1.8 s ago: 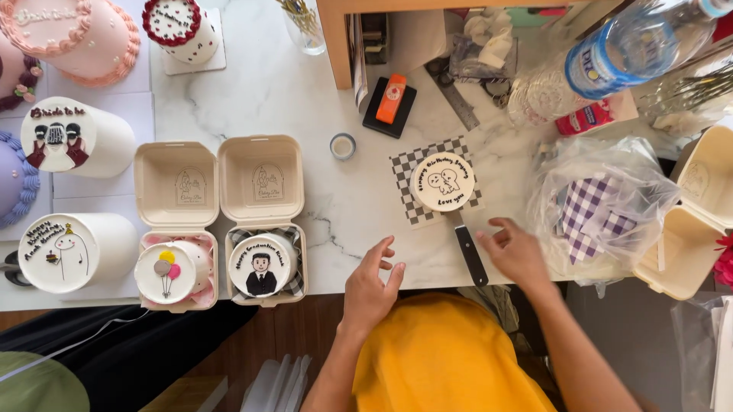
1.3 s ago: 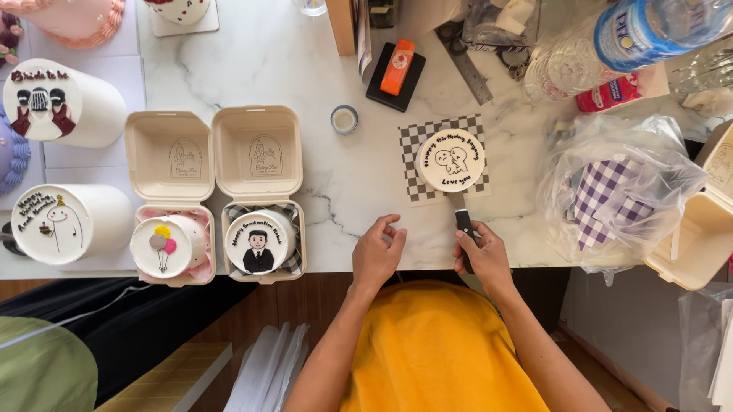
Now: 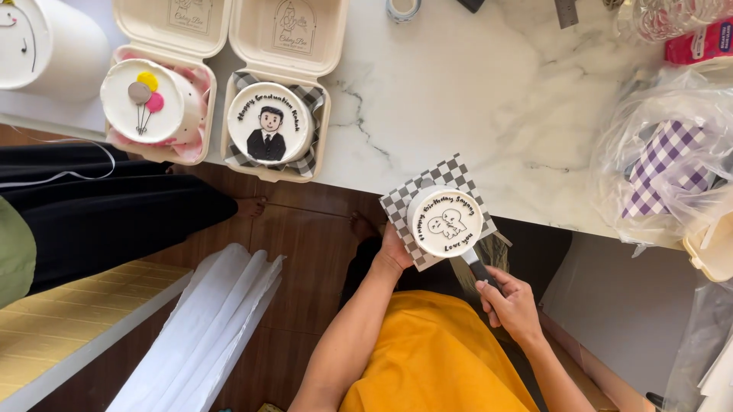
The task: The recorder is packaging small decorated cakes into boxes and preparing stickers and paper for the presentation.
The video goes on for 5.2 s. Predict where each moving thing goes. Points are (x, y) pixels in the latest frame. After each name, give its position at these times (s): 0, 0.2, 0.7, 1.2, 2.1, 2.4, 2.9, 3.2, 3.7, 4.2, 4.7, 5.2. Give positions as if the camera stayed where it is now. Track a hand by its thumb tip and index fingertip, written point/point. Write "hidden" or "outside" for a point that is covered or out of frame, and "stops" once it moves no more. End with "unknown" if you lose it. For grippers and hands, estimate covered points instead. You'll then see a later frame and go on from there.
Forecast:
small white birthday cake with two cartoon figures: (446, 222) (436, 228) (432, 241) (453, 161) (466, 103) (466, 99) (468, 91) (474, 90) (479, 81) (487, 79) (492, 79) (497, 73)
grey and white checkered paper: (438, 213) (428, 218) (422, 230) (441, 155) (456, 102) (456, 99) (459, 93) (465, 94) (472, 84) (479, 81) (483, 80) (487, 73)
metal spatula with black handle: (472, 261) (466, 267) (469, 284) (491, 221) (505, 158) (504, 152) (509, 143) (519, 146) (530, 146) (547, 153) (556, 166) (571, 188)
left hand: (406, 203)/(433, 201) (398, 205)/(429, 203) (389, 214)/(427, 212) (412, 140)/(451, 131) (421, 90)/(464, 82) (420, 89)/(461, 78) (422, 85)/(463, 73) (425, 82)/(466, 71) (427, 73)/(473, 63) (435, 67)/(482, 60) (433, 61)/(488, 52) (428, 75)/(486, 51)
right hand: (480, 283)/(475, 271) (474, 288)/(470, 274) (477, 299)/(471, 280) (493, 237)/(484, 221) (499, 186)/(491, 176) (500, 182)/(493, 172) (506, 176)/(498, 168) (510, 177)/(504, 166) (519, 183)/(513, 168) (530, 189)/(526, 172) (539, 202)/(534, 184) (556, 222)/(552, 203)

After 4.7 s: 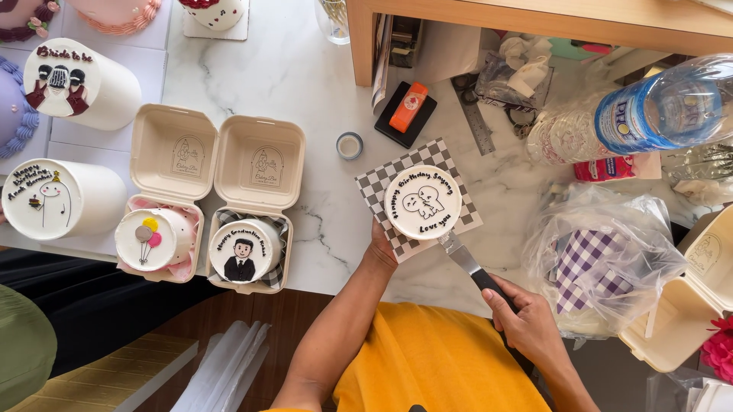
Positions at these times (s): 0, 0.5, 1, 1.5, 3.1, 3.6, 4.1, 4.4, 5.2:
small white birthday cake with two cartoon figures: (423, 201) (423, 199) (416, 198) (392, 226) (403, 241) (404, 239) (403, 251) (386, 284) (387, 303)
grey and white checkered paper: (418, 200) (418, 197) (413, 196) (390, 223) (400, 235) (402, 232) (399, 245) (382, 278) (378, 300)
metal spatula with black handle: (476, 272) (492, 288) (528, 327) (584, 324) hidden hidden hidden hidden hidden
left hand: (377, 189)/(420, 177) (373, 203)/(418, 177) (378, 190)/(419, 174) (364, 213)/(399, 204) (372, 223)/(414, 211) (365, 228)/(407, 214) (367, 234)/(406, 223) (355, 270)/(388, 256) (352, 298)/(375, 278)
right hand: (486, 293)/(482, 275) (505, 310)/(501, 290) (553, 359)/(548, 336) (602, 383)/(611, 341) unknown

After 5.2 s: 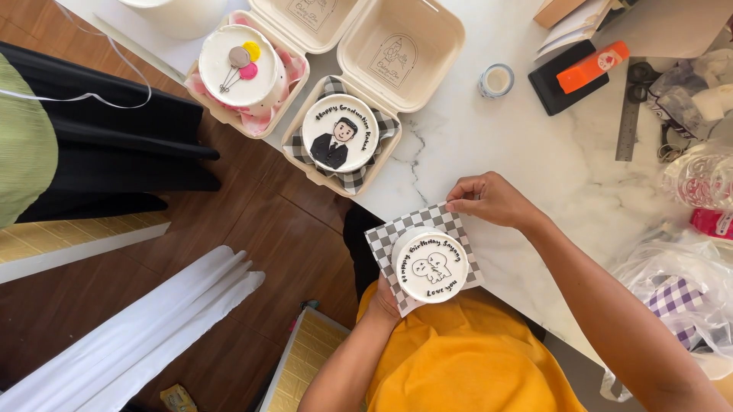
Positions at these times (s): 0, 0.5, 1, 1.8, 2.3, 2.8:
small white birthday cake with two cartoon figures: (431, 267) (434, 266) (433, 267) (432, 259) (434, 256) (443, 225)
grey and white checkered paper: (424, 259) (426, 258) (426, 259) (425, 252) (429, 249) (434, 219)
left hand: (395, 241)/(430, 236) (397, 239)/(434, 235) (400, 244)/(432, 240) (394, 238)/(432, 230) (399, 246)/(434, 240) (401, 253)/(446, 252)
right hand: (450, 207)/(449, 208) (451, 204)/(452, 206) (450, 206)/(452, 208) (448, 198)/(450, 202) (452, 195)/(454, 199) (469, 169)/(468, 171)

